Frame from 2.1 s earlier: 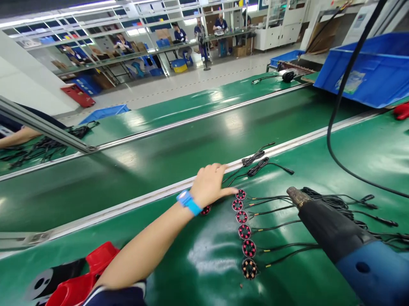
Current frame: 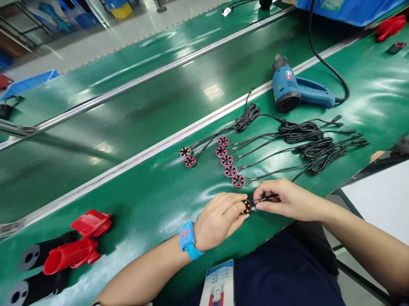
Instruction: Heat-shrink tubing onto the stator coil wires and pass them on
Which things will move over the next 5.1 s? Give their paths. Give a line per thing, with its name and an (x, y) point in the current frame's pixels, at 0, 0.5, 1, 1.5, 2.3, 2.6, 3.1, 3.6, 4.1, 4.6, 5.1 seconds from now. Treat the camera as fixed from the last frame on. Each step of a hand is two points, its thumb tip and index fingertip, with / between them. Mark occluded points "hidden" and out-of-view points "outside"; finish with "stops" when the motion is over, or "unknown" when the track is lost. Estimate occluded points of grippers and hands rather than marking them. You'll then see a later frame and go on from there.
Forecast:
black and copper stator with cable: (246, 207) (251, 211) (247, 220) stops
pink stator with black cable: (238, 181) (238, 181) (238, 181) (235, 190) (240, 201) stops
pink stator with black cable: (231, 171) (231, 171) (231, 171) (231, 171) (230, 170) (232, 174) (235, 177) (235, 185) stops
pink stator with black cable: (226, 161) (226, 161) (226, 161) (226, 161) (226, 161) (226, 161) (226, 161) (226, 161) (225, 166) (230, 170) (235, 180)
left hand: (247, 216)/(249, 208) (252, 220)/(253, 211) (243, 204)/(241, 186) (242, 197)/(235, 191) (238, 191)/(233, 177) (231, 182)/(231, 174) (235, 187)/(236, 183) (228, 178)/(227, 167) (229, 173)/(226, 169) (233, 179)/(229, 174) (222, 165)/(222, 159)
right hand: (257, 206)/(257, 205) (254, 201)/(260, 207) (271, 182)/(261, 174) (248, 193)/(239, 186) (252, 174)/(245, 168) (241, 177)/(238, 172) (240, 170)/(241, 174) (246, 155)/(239, 151) (237, 170)/(231, 161) (235, 150)/(236, 166) (237, 148)/(231, 146)

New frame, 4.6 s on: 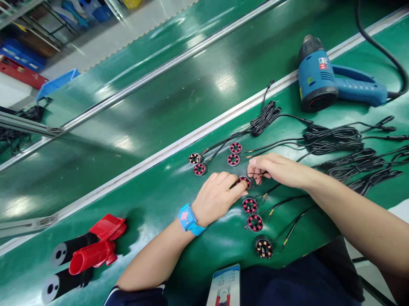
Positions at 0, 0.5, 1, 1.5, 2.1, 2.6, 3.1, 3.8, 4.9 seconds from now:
pink stator with black cable: (243, 183) (249, 194) (249, 194) (249, 194) (249, 194) (249, 194) (249, 194) (249, 194) (248, 188)
pink stator with black cable: (233, 160) (234, 168) (240, 175) (239, 182) (239, 182) (239, 182) (239, 182) (239, 182) (242, 178)
pink stator with black cable: (236, 148) (236, 148) (236, 148) (237, 148) (238, 162) (236, 168) (235, 170) (235, 170) (247, 165)
left hand: (247, 194)/(243, 187) (235, 176)/(234, 168) (243, 184)/(240, 179) (231, 164)/(234, 150) (241, 168)/(237, 164) (240, 174)/(235, 171) (217, 163)/(217, 161) (224, 169)/(223, 159) (269, 252)/(272, 199)
right hand: (250, 162)/(251, 179) (253, 160)/(246, 157) (246, 166)/(246, 172) (258, 151)/(249, 145) (243, 158)/(243, 161) (247, 153)/(238, 151) (340, 134)/(331, 120) (328, 137)/(319, 130) (379, 191)/(343, 157)

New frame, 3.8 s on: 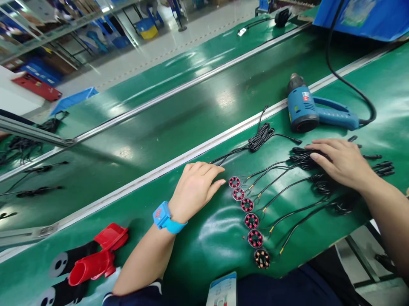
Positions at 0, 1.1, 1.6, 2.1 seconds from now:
black and copper stator with cable: (261, 258) (261, 251) (301, 216) hidden
pink stator with black cable: (238, 194) (240, 189) (295, 167) hidden
pink stator with black cable: (235, 182) (245, 177) (308, 160) hidden
left hand: (224, 180)/(224, 172) (266, 263)/(267, 209) (300, 224)/(319, 190) (408, 144)/outside
right hand: (313, 154)/(306, 148) (361, 202)/(326, 172) outside outside

